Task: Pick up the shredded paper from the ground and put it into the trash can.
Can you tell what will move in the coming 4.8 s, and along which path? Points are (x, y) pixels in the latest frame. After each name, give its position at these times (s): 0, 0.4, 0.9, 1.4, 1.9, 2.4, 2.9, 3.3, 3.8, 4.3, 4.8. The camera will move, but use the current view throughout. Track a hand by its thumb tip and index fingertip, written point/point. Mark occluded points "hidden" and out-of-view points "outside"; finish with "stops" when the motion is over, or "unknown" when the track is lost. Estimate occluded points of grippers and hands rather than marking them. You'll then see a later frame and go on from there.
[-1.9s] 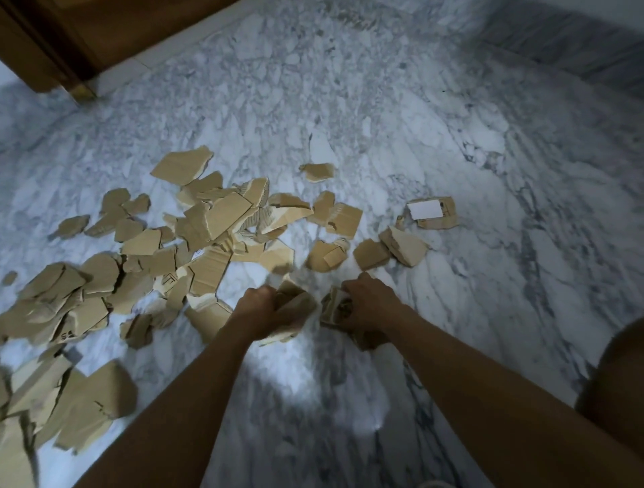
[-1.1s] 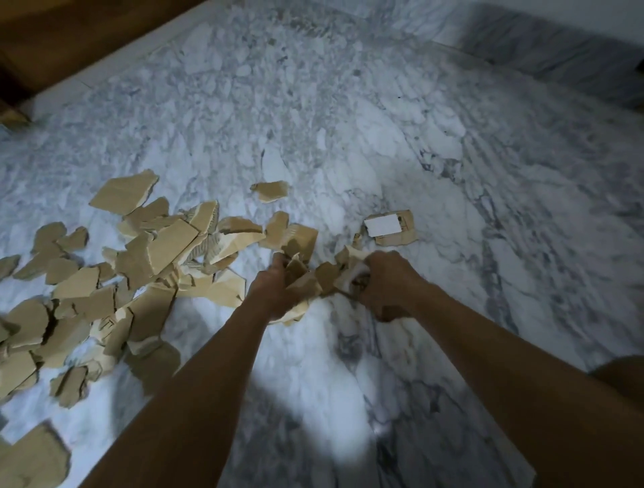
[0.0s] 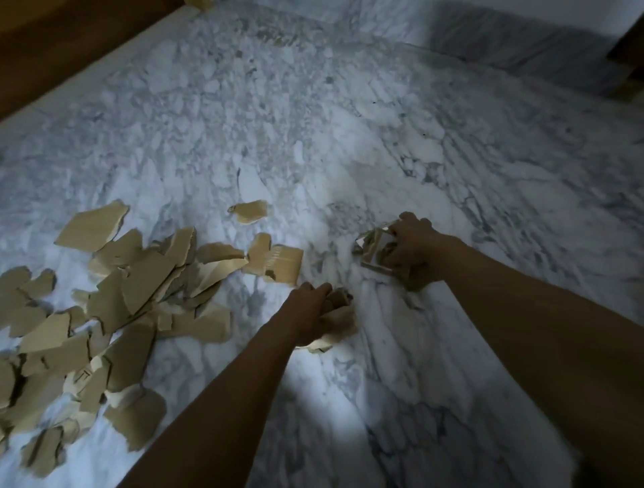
bunch of torn brown cardboard: (332, 320) (329, 328) (304, 309) (218, 259) (263, 220) (203, 199) (205, 254) (226, 336) (227, 302) (225, 273) (147, 285)
bunch of torn cardboard with white label: (382, 252) (375, 260) (354, 261) (280, 263) (318, 255) (279, 239) (275, 224) (302, 269) (287, 251) (288, 248) (223, 254)
left hand: (327, 324)/(328, 298) (328, 323)/(318, 310) (303, 312)/(297, 297) (205, 260)/(199, 249) (259, 219)/(255, 201) (203, 194)/(181, 172) (179, 246)/(183, 249) (214, 349)/(216, 329) (216, 301)/(214, 280) (205, 285)/(205, 273) (121, 292)/(104, 295)
right hand: (376, 267)/(392, 238) (373, 276)/(385, 225) (347, 280)/(357, 255) (268, 273)/(284, 251) (313, 267)/(328, 246) (253, 237)/(273, 230) (251, 221)/(272, 192) (281, 280)/(307, 262) (276, 260)/(287, 241) (275, 261)/(284, 243) (195, 272)/(215, 247)

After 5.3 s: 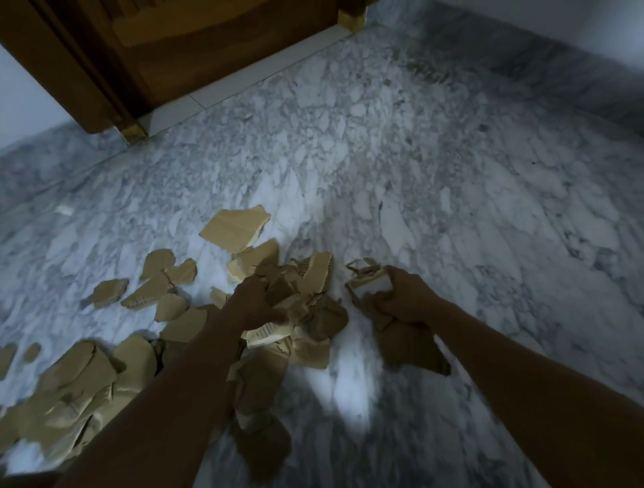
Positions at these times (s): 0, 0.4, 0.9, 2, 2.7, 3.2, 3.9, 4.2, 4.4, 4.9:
bunch of torn brown cardboard: (287, 297) (294, 292) (350, 260) hidden hidden hidden hidden hidden hidden hidden
bunch of torn cardboard with white label: (374, 292) (377, 296) (400, 259) hidden hidden hidden hidden hidden hidden hidden
left hand: (290, 324)/(274, 302) (294, 312)/(275, 291) (369, 262)/(369, 263) unknown
right hand: (373, 298)/(380, 271) (384, 314)/(389, 289) (399, 237)/(403, 226) unknown

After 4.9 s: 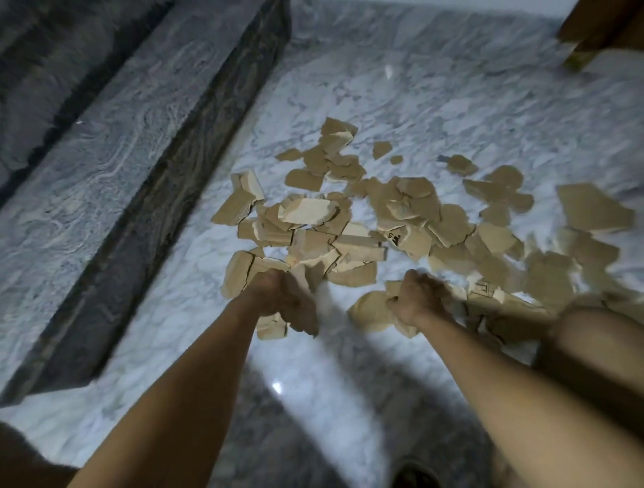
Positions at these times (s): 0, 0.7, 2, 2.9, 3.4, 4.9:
stack of torn cardboard scraps: (297, 305) (313, 286) (183, 302) (225, 267) (227, 269) (258, 214)
bundle of torn cardboard scraps: (387, 309) (360, 323) (221, 263) (254, 293) (250, 293) (310, 187)
left hand: (293, 304)/(292, 301) (322, 289)/(315, 263) (183, 307)/(182, 297) (227, 276)/(212, 243) (228, 282)/(215, 248) (264, 212)/(243, 206)
right hand: (388, 300)/(412, 278) (359, 330)/(369, 319) (234, 273)/(239, 265) (271, 304)/(282, 275) (267, 303)/(277, 283) (320, 200)/(320, 176)

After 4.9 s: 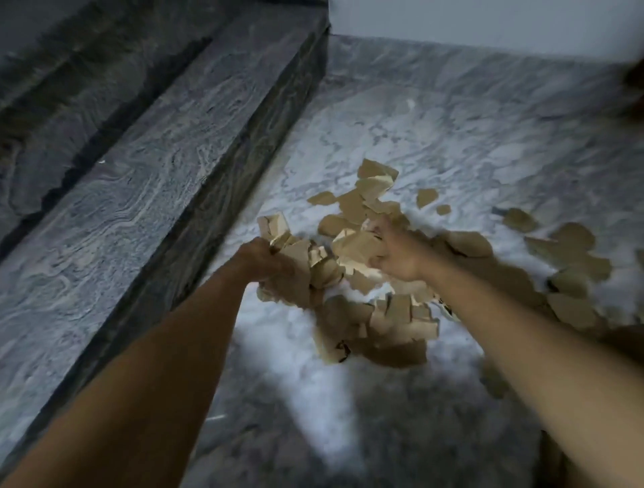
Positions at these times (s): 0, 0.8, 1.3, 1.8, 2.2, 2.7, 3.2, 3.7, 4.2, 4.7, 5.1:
stack of torn cardboard scraps: (292, 272) (291, 264) (281, 289) (309, 258) (320, 254) (276, 273) (275, 279) (255, 262) (251, 269) (266, 266) (274, 244)
bundle of torn cardboard scraps: (360, 252) (335, 313) (323, 301) (382, 256) (379, 260) (377, 262) (341, 256) (350, 232) (312, 277) (332, 244) (330, 266)
left hand: (299, 271)/(275, 260) (296, 264)/(274, 239) (282, 300)/(274, 279) (320, 256)/(304, 246) (328, 255)/(318, 238) (279, 282)/(273, 252) (277, 283)/(273, 258) (261, 268)/(255, 255) (258, 274)/(248, 267) (270, 276)/(264, 253) (267, 257)/(276, 235)
right hand: (367, 262)/(367, 233) (340, 326)/(345, 305) (341, 322)/(325, 293) (368, 256)/(403, 236) (355, 257)/(395, 251) (352, 259)/(405, 240) (318, 261)/(342, 241) (334, 234)/(360, 210) (301, 286)/(323, 258) (322, 262)/(345, 243) (326, 282)/(336, 246)

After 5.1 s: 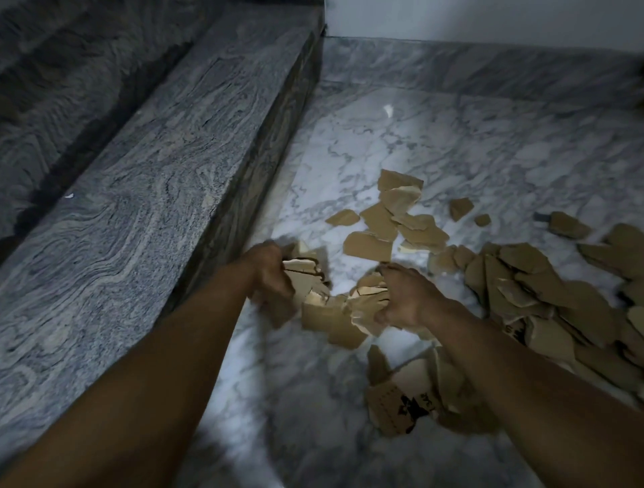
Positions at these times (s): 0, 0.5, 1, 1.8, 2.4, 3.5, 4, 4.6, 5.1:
stack of torn cardboard scraps: (300, 280) (307, 283) (296, 294) (349, 300) (352, 295) (385, 324) (475, 272) hidden hidden
bundle of torn cardboard scraps: (370, 300) (391, 291) (349, 308) (362, 354) (474, 271) (479, 367) (604, 303) hidden hidden
left hand: (296, 299)/(298, 267) (294, 303)/(298, 262) (297, 317)/(287, 283) (352, 332)/(336, 299) (356, 318)/(349, 291) (384, 350)/(385, 307) (494, 297)/(485, 273) unknown
right hand: (371, 321)/(372, 274) (381, 314)/(391, 285) (352, 335)/(357, 280) (356, 384)/(371, 330) (453, 267)/(475, 240) (485, 397)/(481, 346) (614, 279)/(584, 256) unknown

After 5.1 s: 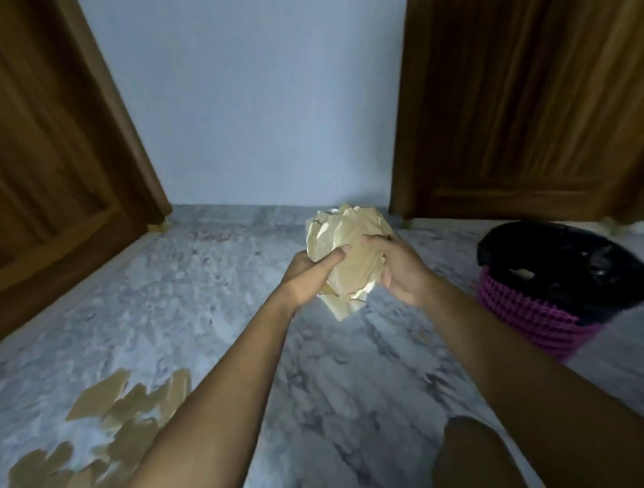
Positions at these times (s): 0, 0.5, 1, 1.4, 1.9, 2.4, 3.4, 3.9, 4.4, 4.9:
stack of torn cardboard scraps: (327, 247) (537, 229) (558, 264) hidden hidden hidden hidden hidden hidden hidden
bundle of torn cardboard scraps: (352, 257) (562, 242) (577, 272) hidden hidden hidden hidden hidden hidden hidden
left hand: (350, 250)/(347, 258) (557, 234)/(544, 235) (472, 232)/(459, 236) (204, 351)/(197, 351) outside outside outside outside outside outside
right hand: (358, 241)/(357, 229) (573, 233)/(595, 229) (491, 243)/(491, 237) (231, 361)/(229, 351) outside outside outside outside outside outside

